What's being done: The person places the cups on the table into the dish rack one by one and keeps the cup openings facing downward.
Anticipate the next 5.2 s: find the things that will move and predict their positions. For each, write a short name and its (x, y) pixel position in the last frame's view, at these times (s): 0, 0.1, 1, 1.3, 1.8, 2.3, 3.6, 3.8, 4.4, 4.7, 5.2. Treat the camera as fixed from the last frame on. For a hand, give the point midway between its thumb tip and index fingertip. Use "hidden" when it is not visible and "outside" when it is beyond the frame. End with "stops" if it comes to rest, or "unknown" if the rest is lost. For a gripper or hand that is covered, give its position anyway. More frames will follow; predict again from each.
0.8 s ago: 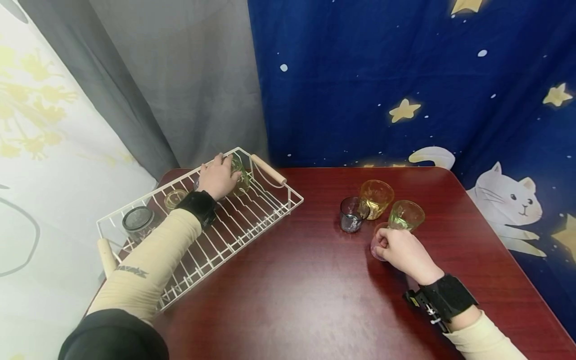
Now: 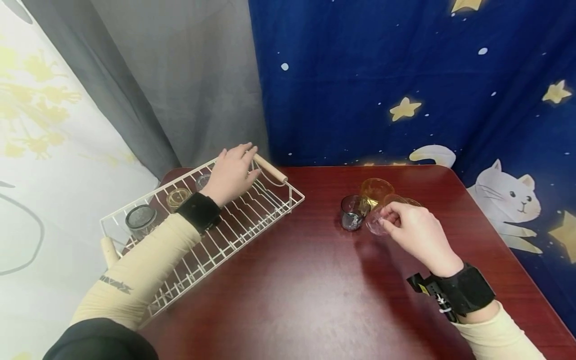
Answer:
pink glass cup: (378, 221) (374, 212) (331, 201) (327, 204) (326, 204) (323, 198) (278, 173) (271, 174) (262, 184) (264, 190) (267, 196)
left hand: (262, 159) (273, 161) (325, 200) (323, 202) (319, 198) (316, 191) (281, 165) (274, 166) (267, 176) (270, 182) (274, 191)
right hand: (387, 220) (384, 214) (345, 209) (340, 214) (340, 218) (337, 215) (348, 208) (348, 211) stops

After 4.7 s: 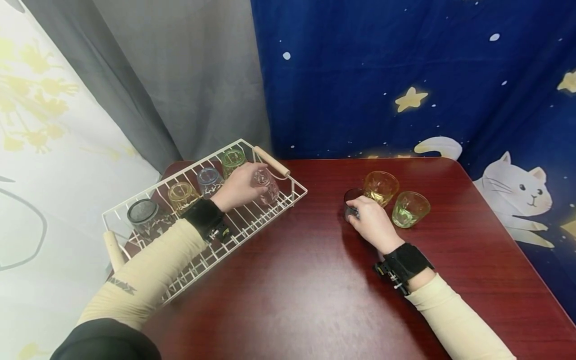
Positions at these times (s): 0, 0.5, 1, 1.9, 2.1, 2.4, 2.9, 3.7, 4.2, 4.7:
dark gray glass cup: (353, 205) (353, 205) (355, 206) (351, 200) (346, 193) (340, 191) (329, 191) (323, 193) (314, 189) (286, 183)
left hand: (271, 177) (276, 186) (277, 188) (275, 174) (281, 172) (300, 170) (325, 191) (318, 190) (306, 183) (282, 173)
right hand: (353, 209) (354, 209) (355, 210) (357, 198) (357, 192) (354, 192) (346, 200) (340, 210) (341, 211) (366, 199)

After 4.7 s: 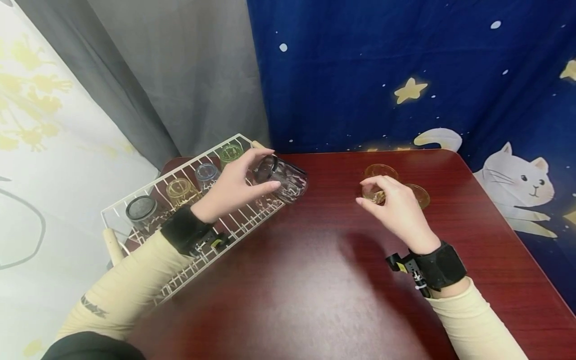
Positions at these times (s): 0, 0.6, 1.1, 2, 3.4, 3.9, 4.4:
dark gray glass cup: (283, 178) (239, 178) (228, 194) (233, 203) stops
green glass cup: (418, 197) (418, 197) (418, 197) (404, 199) (376, 172) (350, 176) (340, 190)
left hand: (280, 168) (250, 173) (238, 189) (241, 202) (264, 170) (297, 178) (320, 185)
right hand: (365, 193) (396, 196) (403, 201) (405, 203) (391, 179) (365, 186) (350, 200)

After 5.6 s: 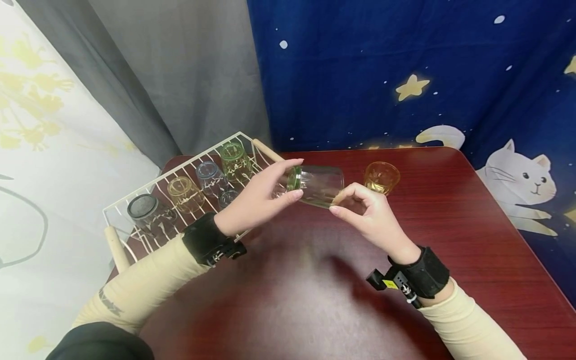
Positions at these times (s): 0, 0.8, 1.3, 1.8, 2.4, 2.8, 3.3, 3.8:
green glass cup: (316, 186) (265, 178) (232, 190) (203, 213) (200, 228) (206, 232) (199, 237) (199, 237)
left hand: (307, 176) (261, 168) (230, 181) (204, 201) (204, 220) (210, 223) (211, 223) (204, 197)
right hand: (337, 207) (358, 188) (375, 182) (376, 183) (378, 182) (376, 184) (377, 183) (376, 178)

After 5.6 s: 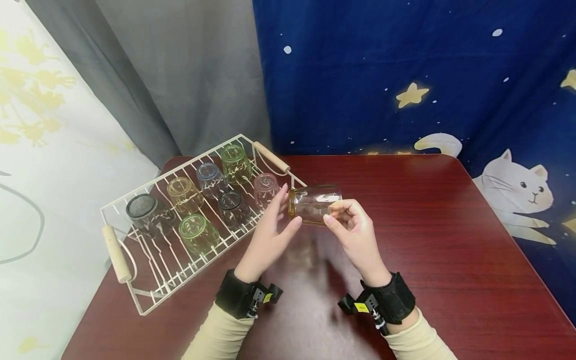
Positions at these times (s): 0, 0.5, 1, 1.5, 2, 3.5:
amber glass cup: (315, 204) (313, 205) (312, 204) (291, 200) (217, 202) (163, 251)
left hand: (298, 201) (298, 200) (295, 198) (274, 190) (204, 193) (154, 240)
right hand: (333, 213) (331, 214) (332, 214) (323, 221) (340, 212) (353, 219)

